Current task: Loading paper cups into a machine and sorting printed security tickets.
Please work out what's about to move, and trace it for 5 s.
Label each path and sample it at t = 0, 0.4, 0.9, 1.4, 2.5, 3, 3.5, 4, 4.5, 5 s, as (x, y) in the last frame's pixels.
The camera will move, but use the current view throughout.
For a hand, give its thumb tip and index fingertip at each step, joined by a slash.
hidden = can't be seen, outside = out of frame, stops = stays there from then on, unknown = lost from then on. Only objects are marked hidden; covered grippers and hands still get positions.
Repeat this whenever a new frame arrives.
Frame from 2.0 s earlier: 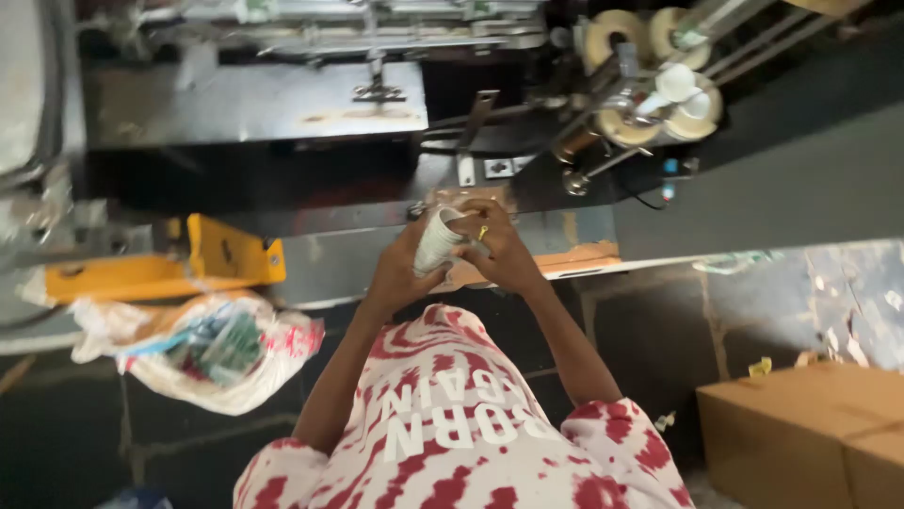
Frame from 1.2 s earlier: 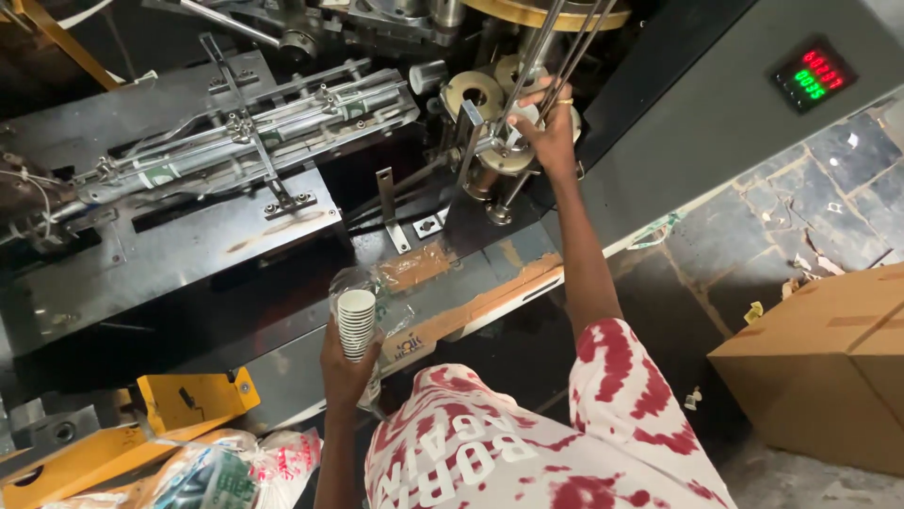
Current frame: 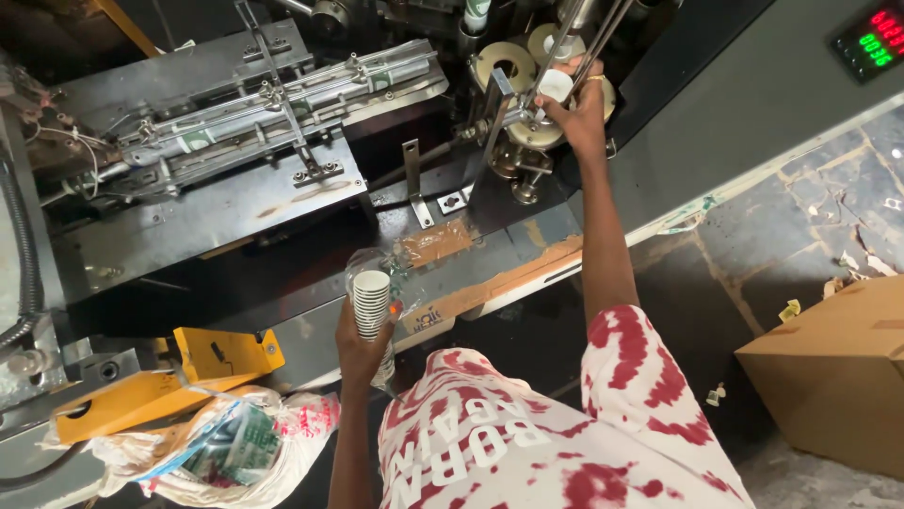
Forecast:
stack of paper cups in clear plastic sleeve: (370, 303) (373, 307) (382, 310) (393, 304) (424, 326) (427, 332) (460, 361) (491, 362) (472, 335) (491, 316)
left hand: (393, 317)/(365, 292) (397, 319)/(367, 293) (402, 325)/(369, 294) (417, 317)/(380, 277) (439, 326)/(427, 318) (428, 337)/(424, 322) (455, 357)/(459, 347) (471, 347)/(473, 327) (477, 321)/(480, 326) (496, 319)/(494, 309)
right hand: (535, 98)/(570, 65) (536, 103)/(568, 64) (579, 49)/(601, 8) (420, 311)/(402, 299) (460, 291)/(448, 284) (469, 331)/(460, 329) (480, 336)/(461, 339) (474, 324)/(471, 329) (479, 323)/(474, 322) (501, 310)/(495, 298)

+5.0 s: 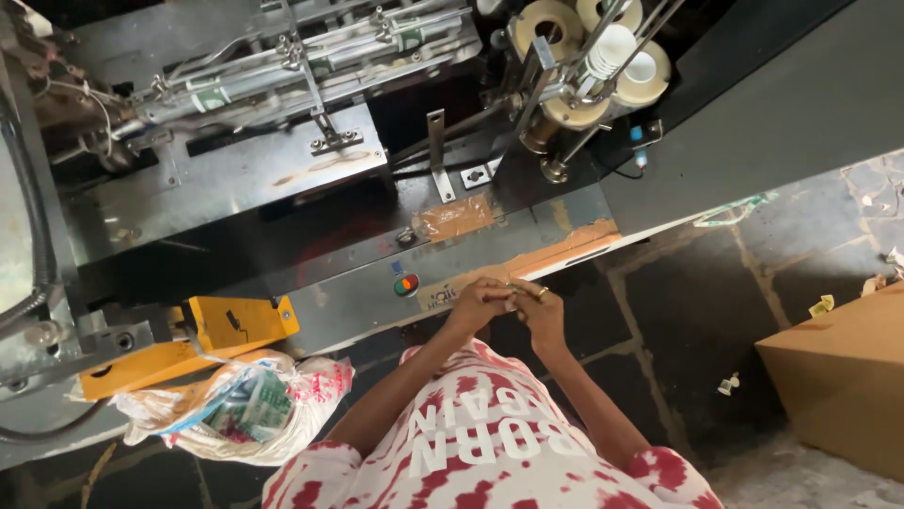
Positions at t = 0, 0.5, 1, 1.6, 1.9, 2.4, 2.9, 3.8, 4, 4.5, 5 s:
stack of paper cups in clear plastic sleeve: (506, 301) (520, 299) (815, 308) hidden hidden hidden hidden hidden hidden hidden hidden
left hand: (510, 305)/(509, 294) (514, 295)/(509, 287) (552, 306)/(549, 303) (505, 336)/(510, 337) (472, 363)/(492, 359) (448, 374)/(455, 369) (381, 439)/(376, 441) outside outside outside outside
right hand: (517, 297)/(512, 283) (510, 306)/(509, 291) (701, 327)/(716, 315) (599, 358)/(600, 349) (516, 346)/(518, 338) (502, 347)/(502, 336) (395, 403)/(404, 389) (37, 435)/(71, 428) (42, 409)/(77, 404) (56, 399)/(80, 404) (48, 400)/(65, 409)

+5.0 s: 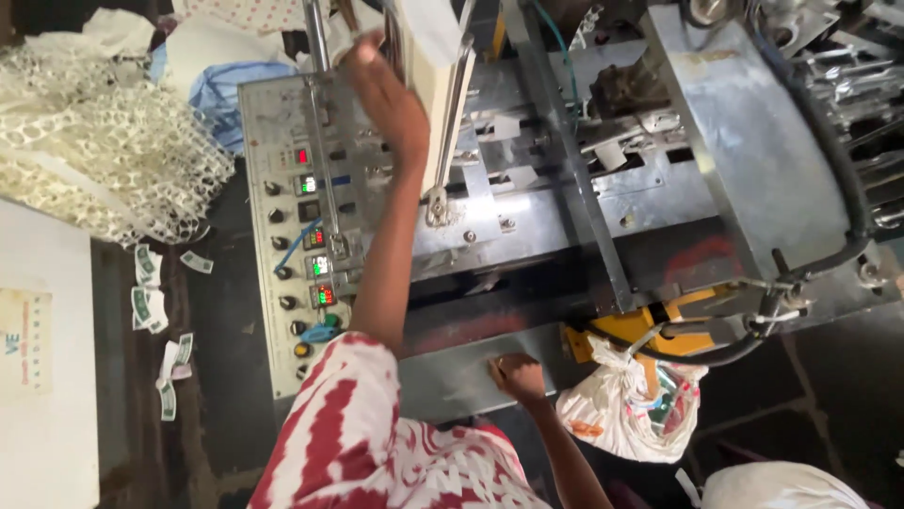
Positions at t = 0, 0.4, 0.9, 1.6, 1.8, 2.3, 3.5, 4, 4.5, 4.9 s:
left hand: (373, 57)/(373, 35) (361, 59)/(365, 34) (325, 56)/(344, 7) (440, 173)/(426, 164) (430, 173)/(425, 168) (439, 197)/(421, 169) (432, 191)/(427, 182) (440, 396)/(439, 377) outside outside
right hand: (489, 364)/(504, 375) (491, 364)/(504, 372) (492, 362)/(504, 372) (492, 363)/(503, 373) (493, 362)/(504, 372) (495, 363)/(502, 369) (494, 361)/(505, 369) (495, 361)/(500, 361) (316, 467)/(326, 473) outside

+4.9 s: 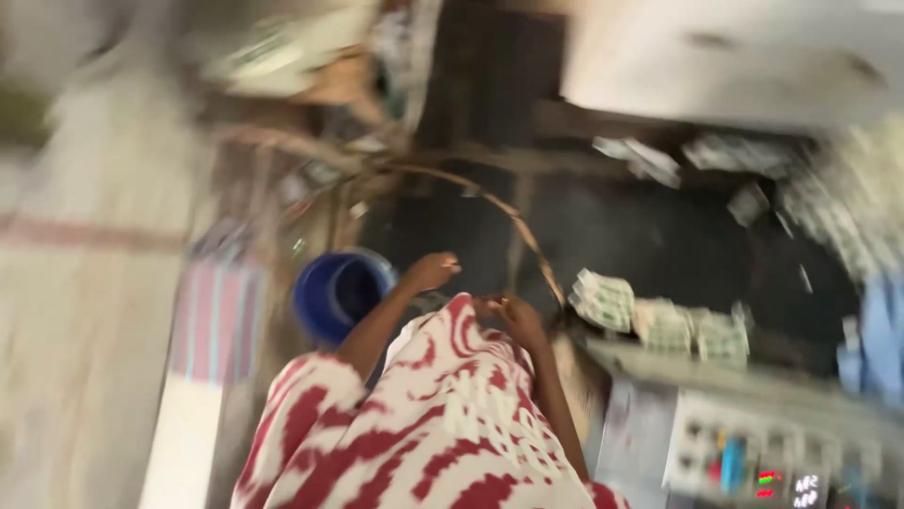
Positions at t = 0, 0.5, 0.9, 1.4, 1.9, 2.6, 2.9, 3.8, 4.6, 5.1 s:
fanned bundle of green printed cup blanks: (602, 300) (602, 300) (602, 300) (602, 300) (570, 145) (560, 157) (571, 141) (605, 154) outside outside
left hand: (460, 270)/(451, 269) (442, 272)/(436, 266) (457, 202)/(449, 201) (502, 178)/(499, 174) (535, 185)/(526, 166) (523, 186)/(518, 176) (531, 171)/(525, 159) (502, 178)/(501, 160) (674, 375)/(662, 363) (707, 409)/(693, 402)
right hand: (491, 303)/(490, 297) (529, 233)/(532, 239) (551, 184)/(545, 191) (532, 220)/(522, 228) (547, 216)/(534, 210) (537, 222)/(530, 214) (535, 217)/(531, 207) (514, 234)/(514, 222) (726, 439)/(716, 412) (738, 451)/(748, 446)

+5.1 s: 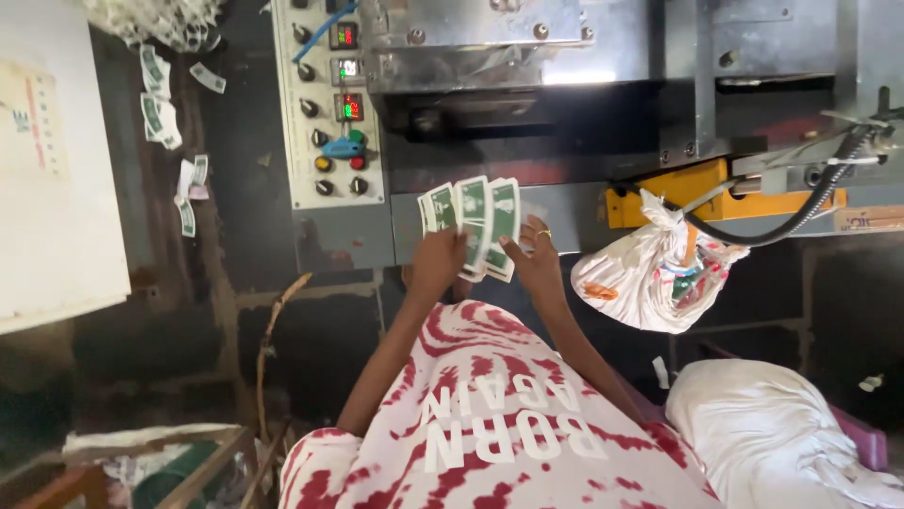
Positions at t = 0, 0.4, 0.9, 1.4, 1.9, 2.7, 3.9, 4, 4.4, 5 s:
thin stack of green printed cup blanks: hidden hidden (487, 249) (487, 255) (549, 265) (488, 243) (486, 239) (490, 237) (491, 231) (518, 234)
left hand: (462, 231)/(454, 237) (466, 240)/(461, 235) (500, 270)/(490, 208) (486, 268)/(491, 235) (464, 208)/(465, 204) (470, 260)/(466, 203) (465, 258)/(477, 213) (467, 256)/(475, 210) (467, 252)/(478, 204) (491, 233)/(496, 184)
right hand: (505, 235)/(524, 215) (481, 229)/(493, 222) (485, 266)/(488, 223) (497, 265)/(498, 237) (556, 234)/(555, 231) (497, 273)/(514, 230) (492, 262)/(508, 216) (508, 262)/(518, 223) (512, 260)/(525, 217) (533, 271)/(562, 237)

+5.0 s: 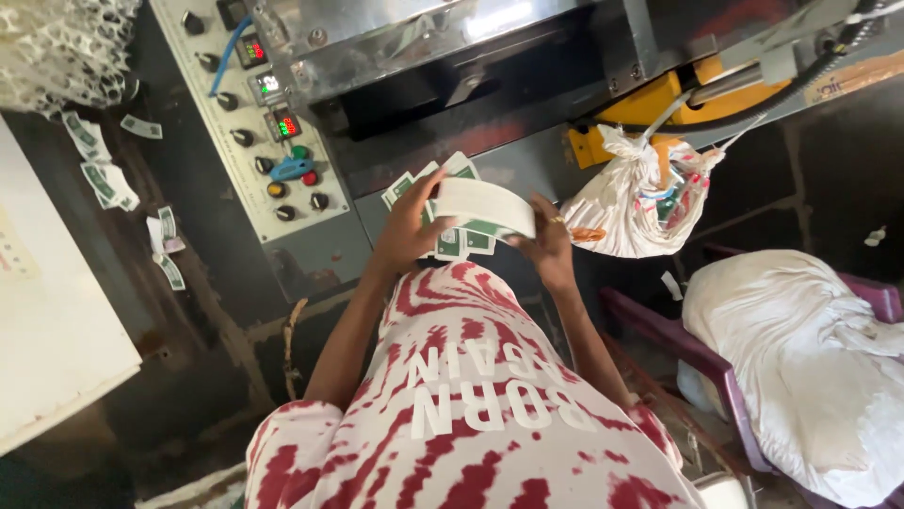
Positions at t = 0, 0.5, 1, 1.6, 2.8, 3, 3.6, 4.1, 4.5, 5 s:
fanned bundle of green printed cup blanks: (435, 206) (435, 206) (429, 217) (374, 222) stops
thin stack of green printed cup blanks: (484, 209) (530, 183) stops
thick stack of green printed cup blanks: hidden hidden hidden (465, 223) (466, 222) (450, 215) (449, 217) (450, 214) (460, 212) (458, 214)
left hand: (455, 218)/(445, 167) (491, 159)/(491, 128) (441, 218)/(426, 224) (472, 243)/(451, 206) (437, 259)/(398, 176) (438, 255)/(427, 177) (427, 250)/(410, 191) (432, 236)/(408, 186) (461, 244)/(444, 179) (436, 245)/(430, 181)
right hand: (510, 240)/(531, 198) (543, 219)/(558, 218) (454, 222)/(467, 207) (477, 240)/(473, 216) (468, 263)/(487, 194) (465, 245)/(459, 182) (473, 242)/(477, 187) (479, 251)/(487, 188) (476, 249)/(488, 175) (486, 243)/(495, 190)

